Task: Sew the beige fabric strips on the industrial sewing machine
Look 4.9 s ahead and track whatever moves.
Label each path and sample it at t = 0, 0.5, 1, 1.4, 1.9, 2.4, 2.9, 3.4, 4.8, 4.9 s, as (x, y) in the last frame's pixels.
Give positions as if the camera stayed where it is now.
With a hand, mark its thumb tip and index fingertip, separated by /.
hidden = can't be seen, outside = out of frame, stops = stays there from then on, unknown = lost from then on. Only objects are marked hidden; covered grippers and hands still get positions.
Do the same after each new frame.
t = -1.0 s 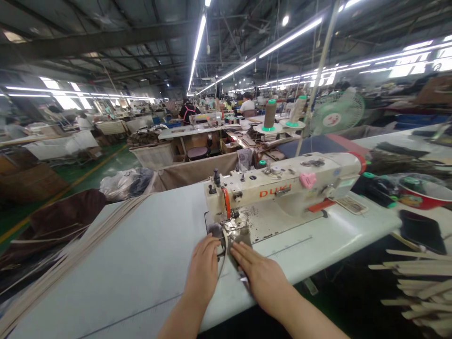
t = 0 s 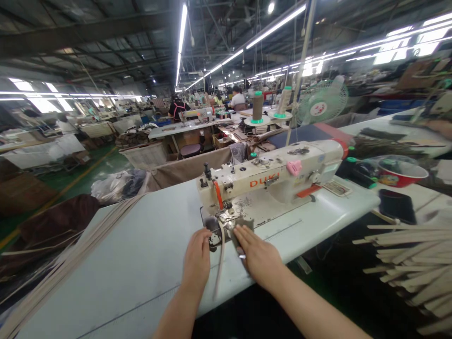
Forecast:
beige fabric strip: (222, 256) (213, 236) (228, 257) (228, 257) (228, 257) (228, 257) (228, 257) (230, 255) (228, 241) (228, 240)
gray-brown fabric scrap: (240, 233) (226, 230) (266, 216) (248, 225) (257, 221) (246, 224) (238, 223) (260, 198) hidden hidden
small thread snips: (242, 256) (225, 257) (255, 233) (253, 250) (282, 218) (249, 240) (241, 241) (261, 208) (278, 226) (277, 226)
left hand: (205, 238)/(211, 235) (205, 237)/(210, 235) (206, 237)/(212, 236) (204, 237)/(211, 236) (206, 237)/(213, 236) (207, 238)/(213, 236) (209, 238)/(214, 237) (219, 242)/(224, 232) unknown
right hand: (244, 247)/(236, 229) (225, 251)/(217, 233) (257, 231)/(254, 216) (253, 243)/(240, 228) (267, 211)/(262, 216) (250, 232)/(244, 221) (242, 237)/(234, 223) (262, 206)/(258, 196) (284, 230)/(275, 223) (282, 228)/(274, 222)

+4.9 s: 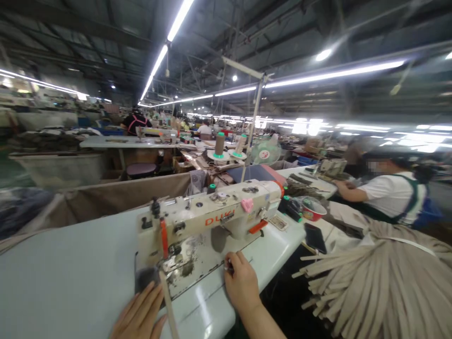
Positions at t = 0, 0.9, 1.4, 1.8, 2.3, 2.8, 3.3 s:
beige fabric strip: (168, 301) (146, 247) (150, 265) (147, 245) (144, 223) (131, 221) (125, 236)
left hand: (163, 312)/(167, 286) (159, 297)/(165, 273) (152, 288)/(163, 271) (154, 259)/(164, 251) (158, 258)/(164, 250) (152, 270)/(155, 271) (153, 282)/(157, 279)
right hand: (235, 269)/(227, 263) (227, 261)/(225, 255) stops

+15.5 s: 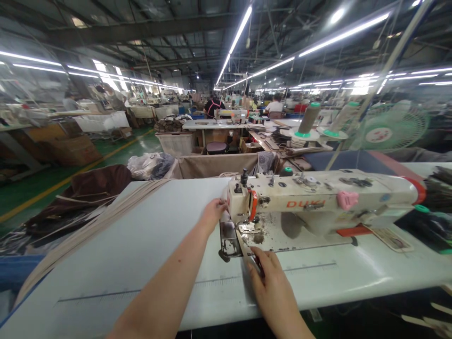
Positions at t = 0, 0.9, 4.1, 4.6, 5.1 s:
beige fabric strip: (239, 237) (206, 207) hidden hidden hidden
small thread snips: (258, 266) (217, 254) hidden hidden (258, 268)
right hand: (252, 261)/(250, 248) (216, 241)/(211, 256) unknown

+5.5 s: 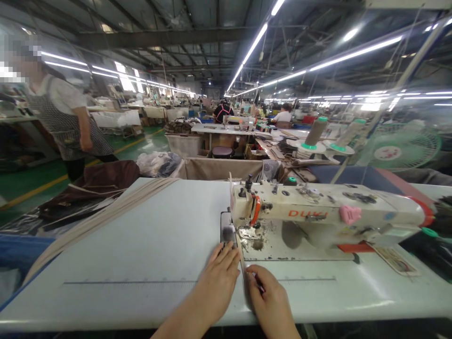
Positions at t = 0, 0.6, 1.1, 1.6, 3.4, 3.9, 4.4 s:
beige fabric strip: (240, 250) (236, 231) (235, 225) (236, 229) (215, 198) (219, 214) (208, 234)
small thread snips: (257, 282) (256, 283) (257, 283) (258, 284) (257, 285) (257, 286) (267, 290)
left hand: (236, 268)/(242, 251) (235, 261)/(241, 247) (233, 249)/(239, 236) (231, 242)/(238, 236) (229, 240)/(232, 241) (239, 252)/(238, 250) (236, 286)/(243, 261)
right hand: (251, 276)/(246, 274) (253, 277)/(246, 275) (253, 278)/(246, 276) (254, 281)/(247, 276) (257, 283)/(249, 279) (256, 285)/(248, 281) (258, 279)/(251, 280)

